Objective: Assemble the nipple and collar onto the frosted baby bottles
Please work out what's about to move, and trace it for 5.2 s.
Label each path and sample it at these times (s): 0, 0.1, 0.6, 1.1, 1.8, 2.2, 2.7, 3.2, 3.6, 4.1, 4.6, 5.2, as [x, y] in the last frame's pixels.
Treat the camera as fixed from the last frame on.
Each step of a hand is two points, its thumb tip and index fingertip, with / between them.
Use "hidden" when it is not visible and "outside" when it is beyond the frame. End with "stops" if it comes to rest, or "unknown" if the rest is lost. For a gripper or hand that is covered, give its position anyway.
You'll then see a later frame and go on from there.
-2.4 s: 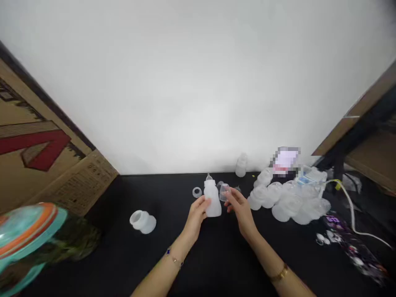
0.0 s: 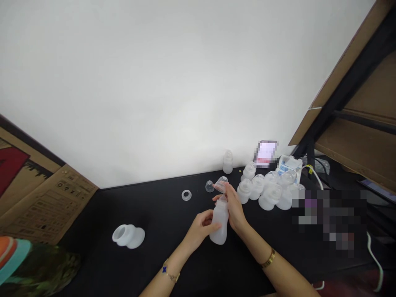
frosted baby bottle with nipple: [219, 222] [219, 222] [216, 217] stops
left hand: [222, 224]/[223, 219] [222, 223]/[223, 219] [219, 217]/[220, 211] [218, 217]/[219, 211] [218, 216]/[220, 211] [218, 216]/[220, 211] [218, 215]/[220, 211] [217, 215]/[220, 211] [216, 215]/[219, 211] stops

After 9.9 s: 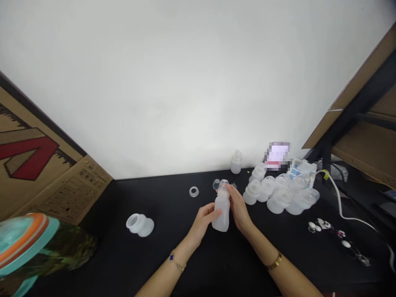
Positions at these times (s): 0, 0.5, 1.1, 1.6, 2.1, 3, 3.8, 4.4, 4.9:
frosted baby bottle with nipple: [222, 210] [222, 210] [222, 211] [222, 210] [223, 210] [216, 207] [211, 208] stops
clear bottle cap: [223, 187] [223, 187] [223, 188] [223, 187] [223, 187] [215, 185] [208, 184] stops
left hand: [223, 209]/[226, 208] [224, 211]/[226, 207] [224, 212]/[226, 207] [224, 212]/[226, 205] [224, 211]/[227, 207] [217, 208]/[202, 187] [218, 214]/[200, 187] [215, 212]/[202, 192] [216, 211]/[202, 194]
right hand: [228, 185]/[221, 184] [227, 186]/[222, 184] [227, 187]/[222, 183] [228, 185]/[221, 183] [228, 186]/[222, 184] [215, 202]/[218, 182] [205, 240]/[216, 184] [206, 235]/[213, 185] [205, 234]/[213, 185]

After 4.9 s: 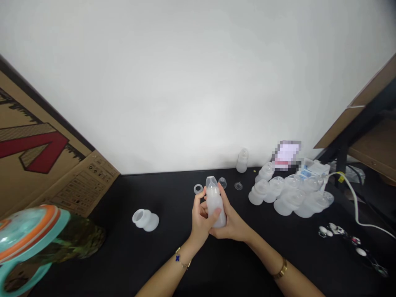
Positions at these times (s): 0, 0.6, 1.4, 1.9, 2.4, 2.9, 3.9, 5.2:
left hand: [221, 210]/[207, 192] [221, 208]/[207, 188] [222, 209]/[207, 185] [222, 210]/[209, 188] [219, 206]/[203, 185] [223, 209]/[208, 188] [223, 209]/[209, 194] [212, 197]/[209, 188]
right hand: [210, 233]/[219, 184] [211, 230]/[220, 184] [210, 230]/[217, 185] [211, 231]/[218, 188] [211, 228]/[218, 184] [213, 228]/[218, 184] [213, 229]/[219, 187] [212, 221]/[218, 187]

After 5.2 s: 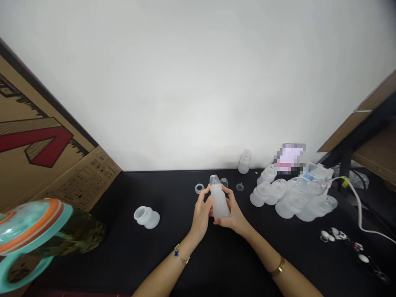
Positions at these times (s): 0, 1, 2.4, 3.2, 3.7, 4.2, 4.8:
frosted baby bottle with nipple: [218, 200] [219, 203] [235, 193] [258, 178] [250, 168] [250, 173] [250, 173]
clear bottle cap: [215, 181] [215, 182] [233, 172] [264, 160] [255, 159] [253, 166] [252, 164]
left hand: [214, 197]/[211, 188] [214, 201]/[210, 188] [216, 197]/[215, 191] [218, 199]/[219, 196] [220, 200]/[220, 198] [223, 203]/[222, 201] [224, 204]/[223, 202]
right hand: [213, 221]/[220, 187] [215, 225]/[221, 187] [232, 191]/[239, 176] [255, 163]/[260, 153] [249, 165]/[250, 154] [254, 169]/[250, 161] [252, 165]/[250, 158]

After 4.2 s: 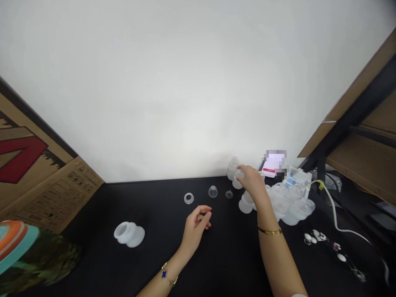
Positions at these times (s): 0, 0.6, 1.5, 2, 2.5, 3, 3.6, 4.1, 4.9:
clear silicone nipple: [229, 194] [229, 194] [229, 194] [229, 194] [229, 194] [229, 194] [229, 194] [226, 194] [201, 213]
left hand: [211, 212]/[211, 211] [212, 213]/[212, 211] [211, 212]/[213, 213] [202, 223]/[207, 223] [204, 227]/[207, 226] [205, 227]/[208, 225] [211, 224]/[208, 225] [212, 223]/[209, 224] [186, 198]/[208, 201]
right hand: [241, 176]/[238, 168] [240, 172]/[238, 165] [228, 174]/[226, 175] [205, 222]/[207, 228] [209, 224]/[211, 229] [208, 224]/[210, 229] [221, 200]/[224, 188] [224, 199]/[226, 187] [210, 216]/[204, 211]

